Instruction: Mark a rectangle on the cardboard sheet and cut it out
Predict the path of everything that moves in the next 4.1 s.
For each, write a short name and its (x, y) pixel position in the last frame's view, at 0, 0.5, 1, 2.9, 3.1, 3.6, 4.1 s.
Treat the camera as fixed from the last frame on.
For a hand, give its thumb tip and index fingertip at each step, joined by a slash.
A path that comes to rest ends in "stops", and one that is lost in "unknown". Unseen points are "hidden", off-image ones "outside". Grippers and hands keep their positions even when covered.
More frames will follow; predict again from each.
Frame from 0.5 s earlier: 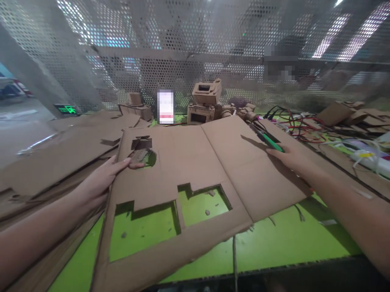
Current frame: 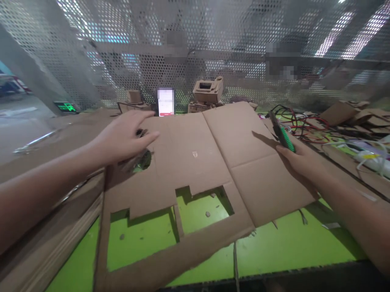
green utility knife: (282, 134) (276, 123) (217, 118) (221, 124) (229, 128) (238, 121) hidden
cardboard sheet with cut-out holes: (189, 169) (189, 182) (190, 189) (190, 193) stops
left hand: (157, 133)/(153, 115) (191, 132)/(178, 125) (192, 136)/(178, 128) (192, 138)/(178, 133) (193, 138)/(179, 133) (193, 137)/(179, 136) (192, 139)/(178, 137)
right hand: (277, 145)/(273, 144) (273, 133)/(273, 119) (218, 123)/(215, 120) (222, 130)/(213, 128) (223, 126)/(215, 128) (213, 123)/(211, 121) unknown

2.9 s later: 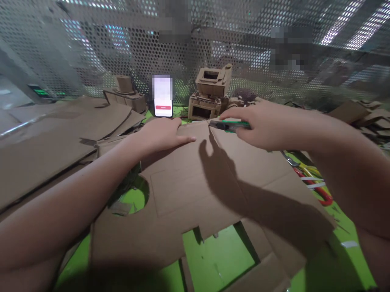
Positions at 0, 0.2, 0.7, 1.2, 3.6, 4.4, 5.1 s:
green utility knife: (233, 125) (243, 132) (253, 122) hidden hidden (251, 130) (261, 143)
right hand: (234, 133)/(222, 129) (237, 129)/(225, 129) (222, 123)/(219, 121) unknown

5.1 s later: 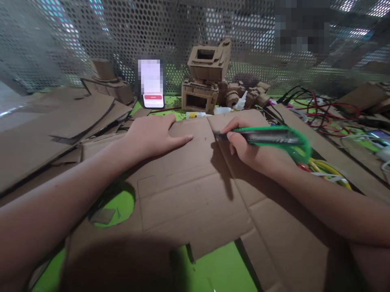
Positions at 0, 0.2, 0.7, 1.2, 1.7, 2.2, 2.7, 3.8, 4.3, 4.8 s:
green utility knife: (265, 137) (272, 150) (281, 169) (297, 192) (272, 174) (292, 189) (307, 217) (362, 257) outside outside
cardboard sheet with cut-out holes: (186, 207) (185, 205) (185, 206) (186, 202) (187, 199) (185, 197) (184, 195) (186, 190) (185, 186) (187, 187)
left hand: (192, 137)/(171, 130) (191, 136)/(171, 129) (193, 137)/(173, 128) (191, 136)/(171, 127) (192, 138)/(172, 125) (194, 139)/(171, 130) (194, 141)/(174, 134) (215, 121)/(205, 122) (218, 111)/(208, 114) (218, 114)/(207, 115)
right hand: (227, 135)/(225, 140) (228, 143)/(226, 147) (236, 153)/(233, 158) (242, 169)/(240, 172) (230, 160)/(227, 164) (238, 173)/(235, 176) (251, 191)/(247, 197) (271, 203)/(264, 207) (275, 223)/(269, 228) unknown

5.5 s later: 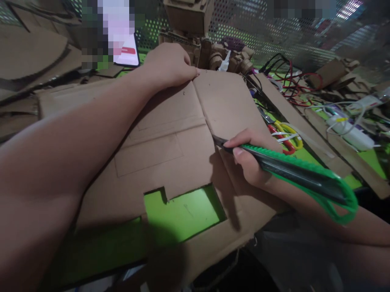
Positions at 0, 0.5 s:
green utility knife: (289, 171) (280, 166)

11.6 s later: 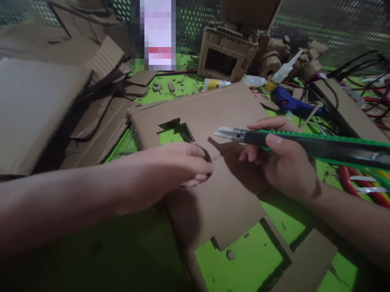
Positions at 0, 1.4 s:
green utility knife: (311, 145) (318, 162)
left hand: (211, 170)/(205, 177) (200, 134)/(201, 132)
right hand: (260, 131)/(253, 130) (251, 147)/(242, 135)

